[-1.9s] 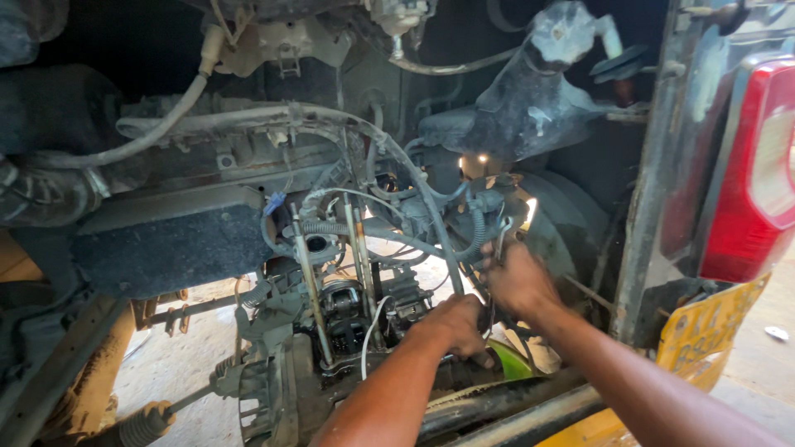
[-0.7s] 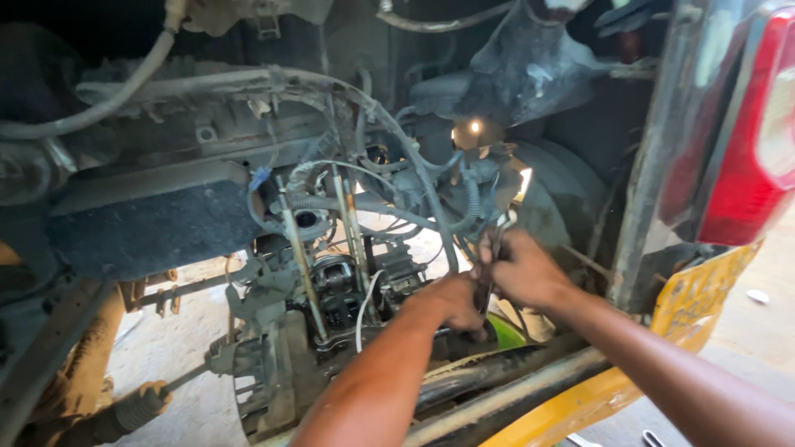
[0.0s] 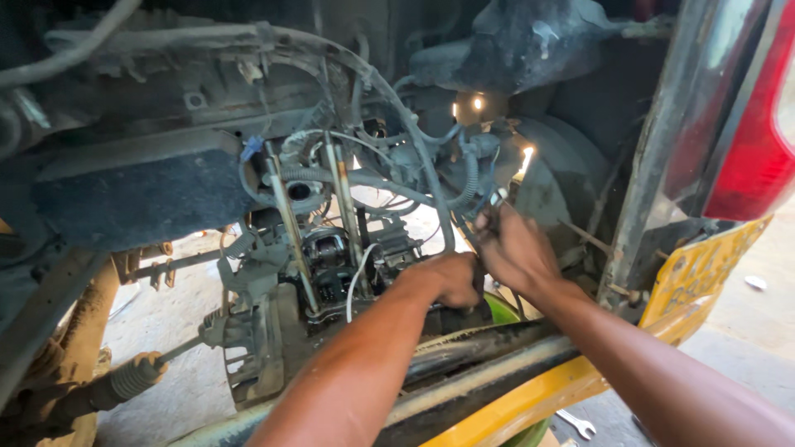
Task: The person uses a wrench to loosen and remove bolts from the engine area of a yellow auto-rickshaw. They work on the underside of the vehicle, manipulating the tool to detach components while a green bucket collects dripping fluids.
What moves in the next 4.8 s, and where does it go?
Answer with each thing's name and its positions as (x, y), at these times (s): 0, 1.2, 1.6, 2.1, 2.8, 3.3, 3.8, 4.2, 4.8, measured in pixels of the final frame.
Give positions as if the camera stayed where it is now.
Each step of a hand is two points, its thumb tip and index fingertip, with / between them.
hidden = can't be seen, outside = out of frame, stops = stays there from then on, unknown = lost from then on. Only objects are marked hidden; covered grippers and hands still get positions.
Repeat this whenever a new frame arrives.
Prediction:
long ring spanner: (487, 236) (487, 230) (486, 225) (483, 219) (488, 225) (488, 220) stops
left hand: (471, 305)/(468, 285) (478, 296)/(474, 278) (473, 298)/(473, 278) (475, 310)/(471, 284) (480, 293)/(473, 277) (482, 312)/(473, 284) (484, 298)/(470, 285) (491, 303)/(480, 280) (485, 298)/(477, 277)

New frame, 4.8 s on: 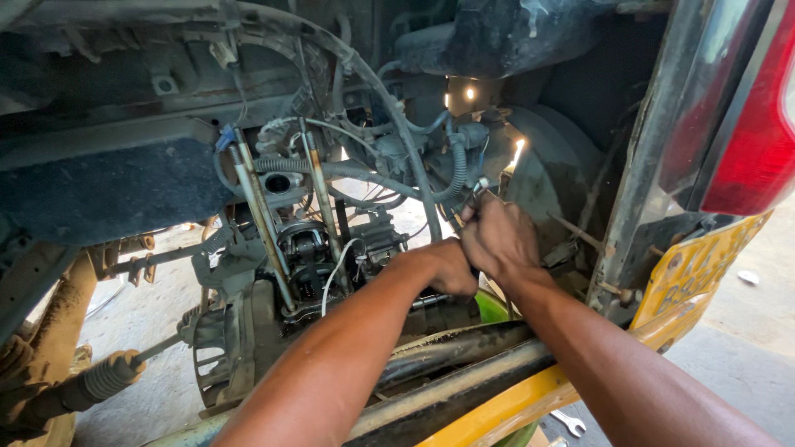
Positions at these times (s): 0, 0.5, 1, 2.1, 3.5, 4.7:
left hand: (472, 293)/(464, 271) (473, 306)/(470, 279) (471, 313)/(471, 278) (477, 288)/(478, 266) (471, 284)/(465, 266) (453, 255)/(459, 226)

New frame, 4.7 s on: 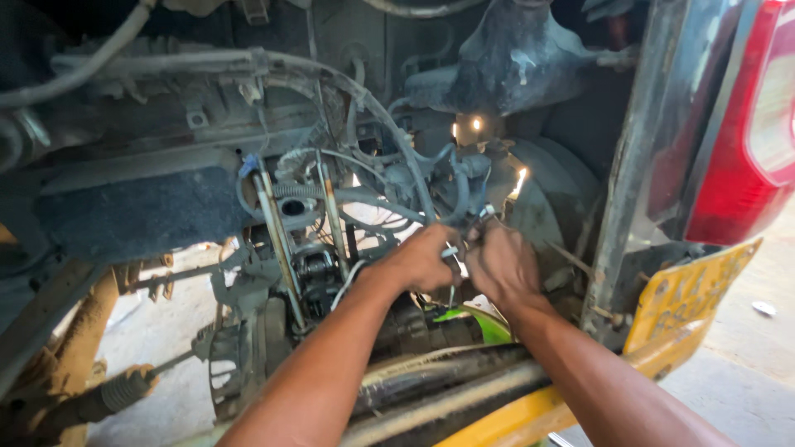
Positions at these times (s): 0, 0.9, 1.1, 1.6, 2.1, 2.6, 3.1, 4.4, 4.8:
long ring spanner: (482, 232) outside outside outside outside outside outside (466, 235) (473, 232)
small spanner: (452, 283) (584, 375) outside hidden hidden hidden hidden (446, 345) hidden
left hand: (455, 278)/(460, 250) (594, 353)/(578, 328) outside/(741, 418) outside outside outside outside (470, 337)/(467, 324) (471, 351)/(472, 331)
right hand: (477, 246)/(477, 237) (675, 433)/(701, 430) outside outside outside outside outside/(651, 445) (457, 216)/(460, 226) (458, 211)/(457, 225)

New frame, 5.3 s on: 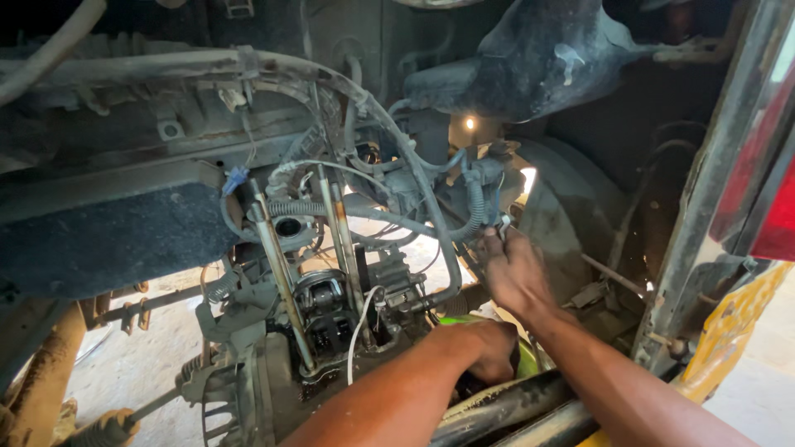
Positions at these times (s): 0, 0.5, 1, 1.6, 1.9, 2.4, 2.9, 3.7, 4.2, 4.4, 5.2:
long ring spanner: (508, 255) (508, 256) (510, 274) (491, 287) (484, 291) (498, 297) (496, 299) (531, 323) (539, 327) (528, 322) (496, 304)
left hand: (499, 377)/(494, 358) (506, 384)/(494, 359) (486, 373)/(486, 356) (487, 370)/(480, 355) (487, 373)/(478, 356) (488, 372)/(478, 352) (495, 378)/(484, 341) (500, 380)/(491, 341) (496, 382)/(485, 351) (497, 381)/(483, 354) (496, 370)/(489, 336)
right hand: (490, 229)/(488, 241) (493, 229)/(487, 244) (491, 234)/(479, 252) (468, 256)/(464, 270) (457, 264)/(456, 275) (493, 229)/(495, 261) (495, 240)/(494, 252) (527, 271)/(541, 286) (522, 305)/(519, 318) (513, 309)/(528, 299) (479, 271)/(492, 264)

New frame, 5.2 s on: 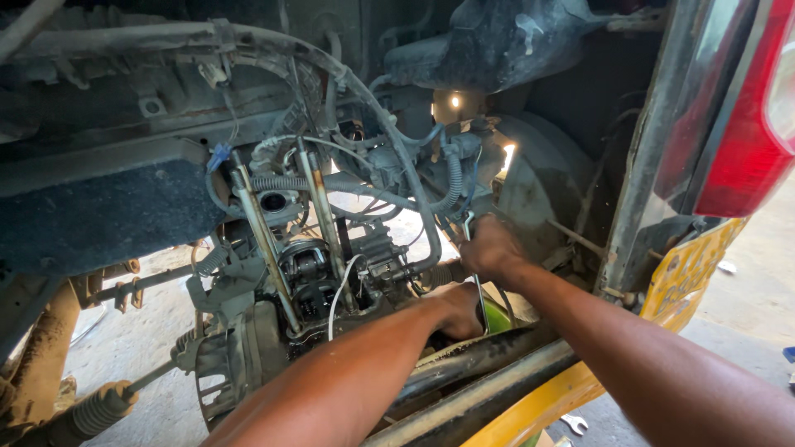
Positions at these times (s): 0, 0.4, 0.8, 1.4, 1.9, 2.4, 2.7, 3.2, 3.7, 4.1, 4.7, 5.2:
long ring spanner: (476, 273) (474, 271) (474, 270) (469, 274) (475, 269) (493, 264) (487, 240) (473, 247) stops
left hand: (476, 334)/(470, 305) (470, 332)/(469, 314) (478, 340)/(474, 313) (478, 344)/(471, 312) (482, 346)/(472, 304) (477, 345)/(474, 311) (489, 350)/(481, 331) (490, 352)/(492, 319) (487, 344)/(489, 321) (482, 347)/(483, 327) (486, 346)/(480, 320) (492, 351)/(489, 323)
right hand: (460, 243)/(473, 237) (459, 243)/(467, 245) (461, 244)/(472, 242) (457, 258)/(466, 248) (460, 245)/(474, 252) (488, 269)/(501, 265) (469, 232)/(476, 231) (462, 244)/(471, 239) (462, 243)/(466, 240) stops

